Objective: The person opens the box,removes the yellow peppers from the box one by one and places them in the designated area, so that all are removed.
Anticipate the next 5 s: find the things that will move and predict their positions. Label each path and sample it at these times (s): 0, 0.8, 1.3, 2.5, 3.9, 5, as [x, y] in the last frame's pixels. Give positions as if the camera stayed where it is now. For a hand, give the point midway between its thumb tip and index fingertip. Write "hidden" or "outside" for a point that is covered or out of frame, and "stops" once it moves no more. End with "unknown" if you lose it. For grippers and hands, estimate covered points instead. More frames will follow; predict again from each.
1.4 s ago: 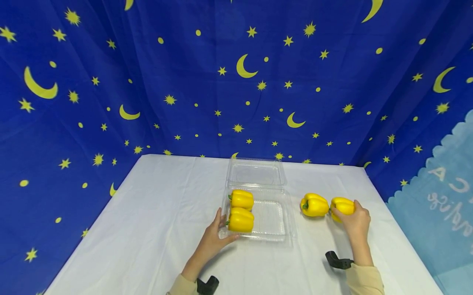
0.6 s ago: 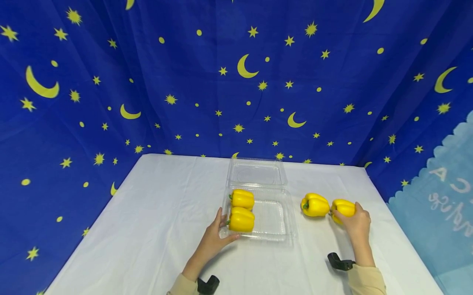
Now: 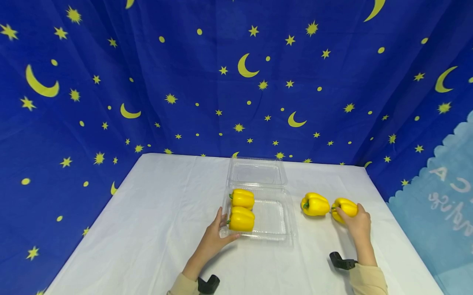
right hand: [348, 208] [350, 206] [340, 204] [306, 204] [270, 209] [240, 215]

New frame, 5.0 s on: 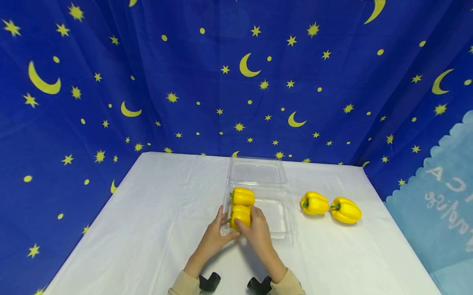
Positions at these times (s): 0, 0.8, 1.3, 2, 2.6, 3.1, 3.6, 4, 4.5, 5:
yellow bell pepper: [242, 217] [241, 216] [241, 215] [244, 211] [254, 205] [267, 202] [277, 200] [287, 200] [295, 200] [303, 201]
right hand: [241, 213] [237, 216] [238, 215] [243, 208] [253, 203] [266, 199] [278, 198] [287, 198] [297, 198] [303, 200]

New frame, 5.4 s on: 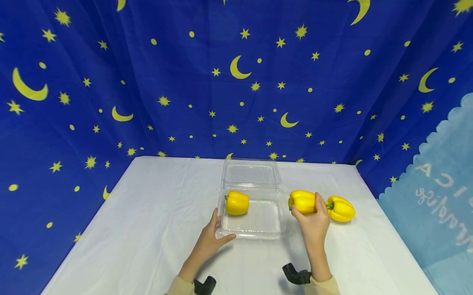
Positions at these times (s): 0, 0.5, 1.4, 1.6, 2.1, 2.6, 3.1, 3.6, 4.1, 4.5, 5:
yellow bell pepper: [303, 202] [311, 206] [313, 215] [313, 216] [312, 220] [310, 223] [310, 225] [312, 227] stops
right hand: [303, 201] [311, 204] [314, 214] [314, 215] [312, 217] [310, 219] [312, 221] [315, 224] [294, 207] [277, 201] [265, 195]

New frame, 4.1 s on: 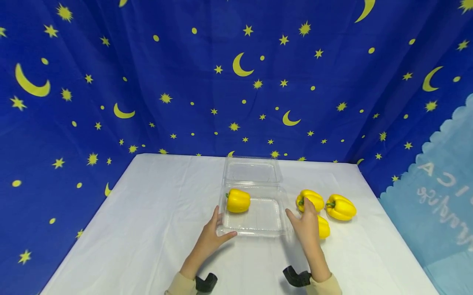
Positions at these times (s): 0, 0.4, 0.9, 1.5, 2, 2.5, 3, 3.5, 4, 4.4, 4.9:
yellow bell pepper: [239, 201] [239, 201] [239, 201] [239, 201] [239, 201] [237, 198] [237, 198] [238, 198] [241, 197] [248, 193] [257, 188]
right hand: [295, 205] [279, 200] [266, 193] [251, 193] [239, 194] [236, 194] [236, 196] [236, 197] [240, 196] [246, 191] [256, 187]

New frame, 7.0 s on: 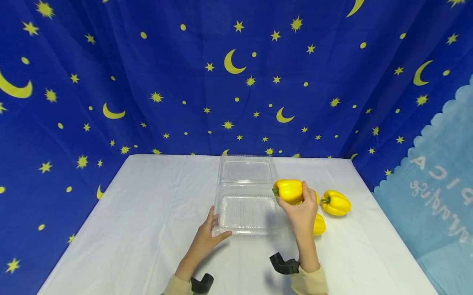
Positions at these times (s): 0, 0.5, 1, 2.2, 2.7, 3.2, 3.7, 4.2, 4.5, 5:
yellow bell pepper: [289, 192] [296, 193] [302, 195] [313, 199] [319, 201] [325, 203] [330, 205] [334, 206] [337, 208] [341, 210]
right hand: [290, 190] [297, 192] [303, 194] [313, 199] [319, 200] [325, 201] [330, 204] [335, 206] [338, 207] [342, 209]

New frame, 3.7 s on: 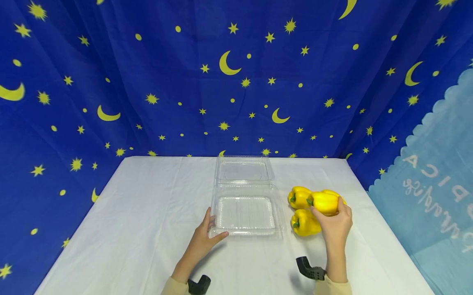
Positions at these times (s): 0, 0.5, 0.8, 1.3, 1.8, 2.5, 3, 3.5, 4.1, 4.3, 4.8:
yellow bell pepper: [325, 204] [329, 206] [332, 207] [336, 209] [340, 212] [343, 214] [342, 217] [341, 219] [338, 222] stops
right hand: [326, 203] [330, 205] [333, 206] [338, 208] [343, 211] [345, 213] [345, 216] [344, 220] [342, 222] stops

